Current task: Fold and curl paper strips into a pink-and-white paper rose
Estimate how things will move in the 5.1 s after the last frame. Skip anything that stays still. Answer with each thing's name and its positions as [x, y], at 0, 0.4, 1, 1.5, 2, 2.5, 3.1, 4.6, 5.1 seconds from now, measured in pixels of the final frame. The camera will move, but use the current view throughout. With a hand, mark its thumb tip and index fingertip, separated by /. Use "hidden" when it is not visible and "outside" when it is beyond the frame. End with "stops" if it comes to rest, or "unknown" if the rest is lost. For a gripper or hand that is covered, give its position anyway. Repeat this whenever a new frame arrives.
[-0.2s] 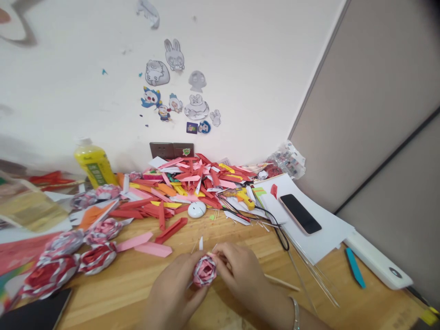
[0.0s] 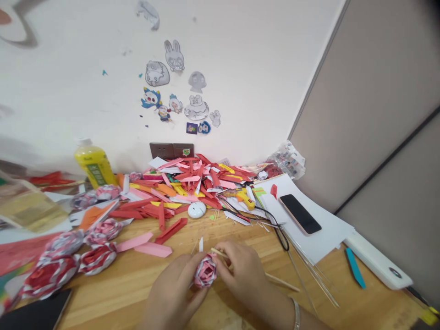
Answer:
right hand: [214, 256]/[215, 260] [215, 255]/[220, 268] [215, 255]/[216, 267] [216, 255]/[216, 264] [218, 255]/[216, 266] [215, 255]/[214, 261] [214, 256]/[214, 263] [214, 260]/[211, 263] [217, 261]/[214, 266]

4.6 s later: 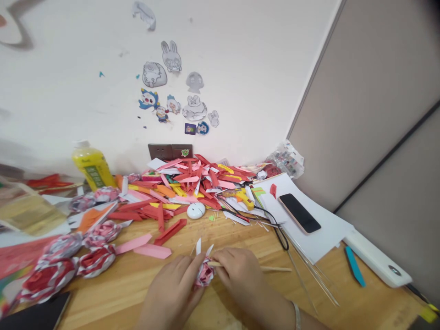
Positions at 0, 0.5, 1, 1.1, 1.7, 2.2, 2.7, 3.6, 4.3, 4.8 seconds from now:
pink-and-white paper rose: [205, 272] [205, 273] [204, 272] [205, 272] [204, 273] [204, 273] [204, 269] [200, 255] [198, 268] [203, 272]
wooden curling stick: [250, 267] [249, 265] [249, 265] [250, 265] [248, 266] [247, 266] [251, 257] [244, 256] [246, 258] [252, 266]
left hand: [201, 273]/[206, 257] [201, 272]/[207, 258] [202, 274]/[207, 258] [202, 274]/[206, 258] [202, 274]/[207, 258] [202, 275]/[206, 258] [202, 274]/[205, 252] [201, 266]/[197, 242] [206, 274]/[199, 255] [206, 279]/[207, 252]
right hand: [214, 261]/[210, 264] [217, 261]/[214, 266] [217, 263]/[211, 265] [217, 261]/[212, 262] [215, 265]/[211, 266] [214, 267]/[210, 269] [217, 253]/[207, 245] [222, 255]/[218, 262] [214, 273]/[213, 248] [213, 257]/[208, 261]

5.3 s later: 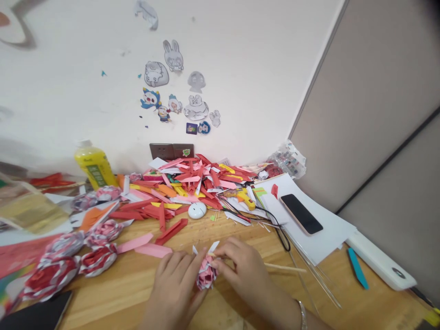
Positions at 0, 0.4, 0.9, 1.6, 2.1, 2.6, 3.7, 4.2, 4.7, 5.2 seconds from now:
wooden curling stick: [256, 264] [256, 262] [258, 270] [258, 276] [258, 270] [256, 262] [255, 268] stops

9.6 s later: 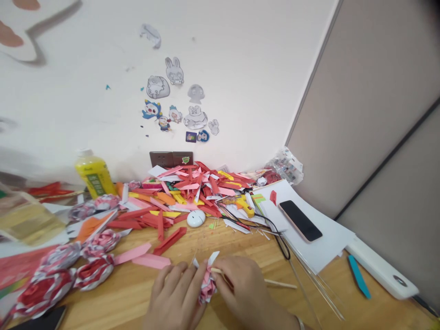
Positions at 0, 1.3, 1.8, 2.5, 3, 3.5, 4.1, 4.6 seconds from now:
pink-and-white paper rose: [207, 285] [206, 283] [204, 264] [206, 280] [207, 284] stops
wooden curling stick: [254, 279] [258, 276] [257, 273] [256, 275] [261, 271] [263, 278] stops
left hand: [200, 288]/[206, 266] [197, 287]/[204, 255] [203, 276]/[203, 253] [203, 284]/[206, 264] [205, 284]/[208, 265] [203, 286]/[208, 268] stops
right hand: [215, 270]/[213, 279] [217, 261]/[216, 272] [223, 259]/[216, 265] [216, 268]/[213, 272] stops

